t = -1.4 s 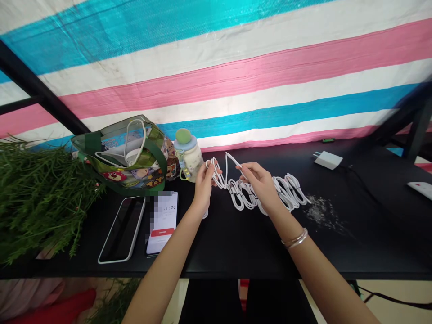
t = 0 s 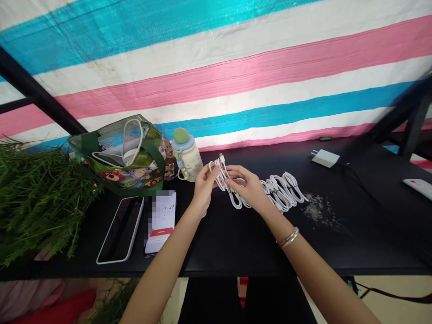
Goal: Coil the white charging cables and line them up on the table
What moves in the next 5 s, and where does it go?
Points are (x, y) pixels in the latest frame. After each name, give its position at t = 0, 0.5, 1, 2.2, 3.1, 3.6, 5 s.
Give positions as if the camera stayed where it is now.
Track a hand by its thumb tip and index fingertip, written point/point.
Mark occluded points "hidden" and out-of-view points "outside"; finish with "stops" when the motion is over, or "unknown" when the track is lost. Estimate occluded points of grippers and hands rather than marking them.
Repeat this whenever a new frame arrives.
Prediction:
right hand: (223, 180)/(220, 171) (223, 182)/(221, 172) (228, 175)/(228, 167) (221, 182)/(222, 171) (228, 175)/(235, 164) (223, 180)/(228, 169) (222, 180)/(229, 171)

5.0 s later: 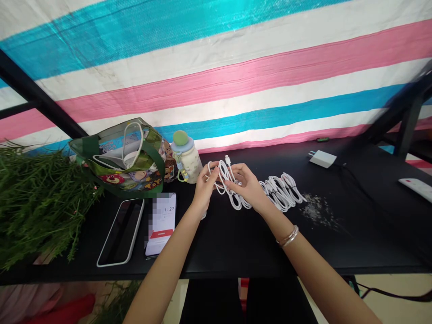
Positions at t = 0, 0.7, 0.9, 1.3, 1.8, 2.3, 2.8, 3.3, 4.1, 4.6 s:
left hand: (222, 165)/(220, 166) (224, 167)/(223, 160) (228, 172)/(226, 161) (229, 174)/(226, 166) (226, 176)/(227, 168) (220, 169)/(226, 168) (222, 165)/(227, 169) (221, 166)/(224, 171) (227, 170)/(227, 169) (220, 168)/(223, 168)
right hand: (221, 182)/(228, 173) (223, 180)/(231, 170) (229, 175)/(235, 166) (227, 177)/(235, 166) (226, 177)/(232, 168) (226, 176)/(233, 168) (224, 178)/(230, 170) (223, 181)/(226, 173) (221, 184)/(224, 173) (227, 175)/(221, 169)

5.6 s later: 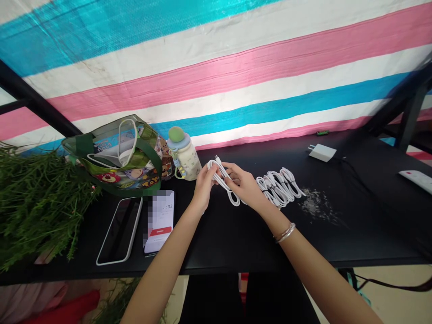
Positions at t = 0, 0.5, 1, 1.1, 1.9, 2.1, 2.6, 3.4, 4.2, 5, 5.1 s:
left hand: (218, 161)/(216, 172) (214, 167)/(217, 174) (210, 172)/(215, 173) (210, 172)/(215, 170) (210, 171)/(215, 161) (212, 170)/(216, 160) (215, 165)/(216, 164) (212, 162)/(209, 165) (205, 160)/(205, 165) (203, 159)/(205, 165) (201, 159)/(203, 165)
right hand: (225, 179)/(215, 166) (226, 179)/(215, 166) (224, 178)/(213, 168) (223, 178)/(212, 168) (222, 179)/(211, 169) (223, 177)/(212, 168) (223, 178)/(210, 168) (220, 174)/(220, 171) (224, 167)/(226, 170) (222, 171)/(223, 171) (220, 170)/(221, 172)

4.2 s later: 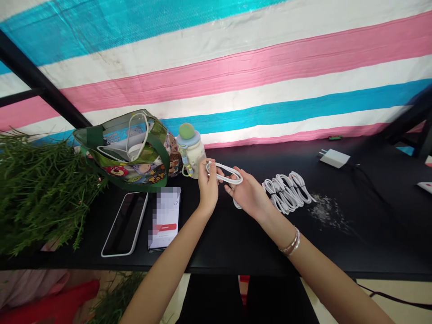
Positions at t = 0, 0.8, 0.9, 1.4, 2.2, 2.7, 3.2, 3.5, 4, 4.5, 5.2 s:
white charging cable: (224, 174) (223, 173) (221, 174) (214, 170) (218, 173) (219, 174) (233, 175) (238, 175) (238, 180) (241, 182) (245, 179)
left hand: (215, 158)/(214, 164) (213, 157)/(214, 163) (211, 157)/(212, 163) (202, 154)/(204, 162) (208, 155)/(211, 161) (210, 157)/(211, 163) (231, 167)/(225, 167) (229, 169)/(230, 165) (240, 178)/(244, 177) (246, 186)/(245, 179) (246, 181)/(248, 178)
right hand: (235, 167)/(236, 170) (234, 170)/(233, 171) (231, 170)/(231, 171) (228, 169)/(223, 177) (232, 172)/(231, 181) (235, 169)/(231, 183) (246, 160)/(251, 184) (249, 159)/(258, 179) (245, 170)/(252, 185) (246, 171)/(258, 186) (250, 164)/(259, 182)

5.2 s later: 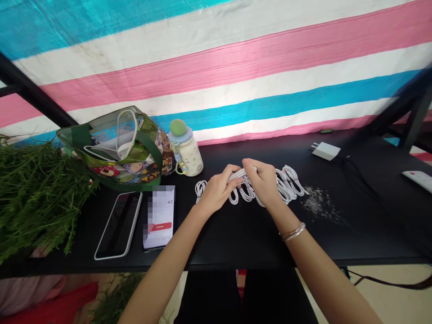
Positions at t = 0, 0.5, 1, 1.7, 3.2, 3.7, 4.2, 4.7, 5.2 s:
white charging cable: (238, 175) (236, 173) (212, 169) (214, 171) (219, 176) (222, 176) (222, 176) (224, 179) (224, 178)
left hand: (239, 177)/(242, 174) (235, 176)/(241, 174) (207, 163)/(216, 166) (211, 164)/(220, 169) (219, 165)/(218, 180) (224, 168)/(221, 182) (224, 170)/(222, 182) (227, 174)/(227, 185) (226, 177)/(226, 184)
right hand: (242, 160)/(252, 177) (237, 160)/(248, 176) (228, 175)/(221, 174) (224, 187)/(220, 188) (219, 180)/(224, 180) (218, 182)/(226, 174) (218, 182)/(224, 176) (216, 187)/(229, 182) (216, 187)/(227, 184)

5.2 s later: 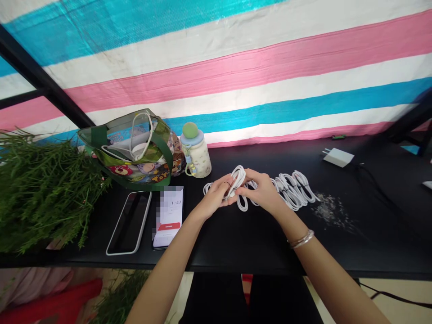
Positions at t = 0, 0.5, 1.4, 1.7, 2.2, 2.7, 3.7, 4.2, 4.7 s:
left hand: (238, 179)/(237, 187) (236, 173)/(231, 184) (235, 173)/(236, 166) (234, 175)/(229, 160) (237, 174)/(239, 165) (239, 174)/(239, 162) (237, 179)/(243, 171) stops
right hand: (227, 189)/(238, 187) (228, 185)/(234, 182) (235, 179)/(235, 174) (234, 180)/(236, 175) (229, 183)/(232, 174) (230, 182)/(229, 178) (236, 176)/(227, 180) stops

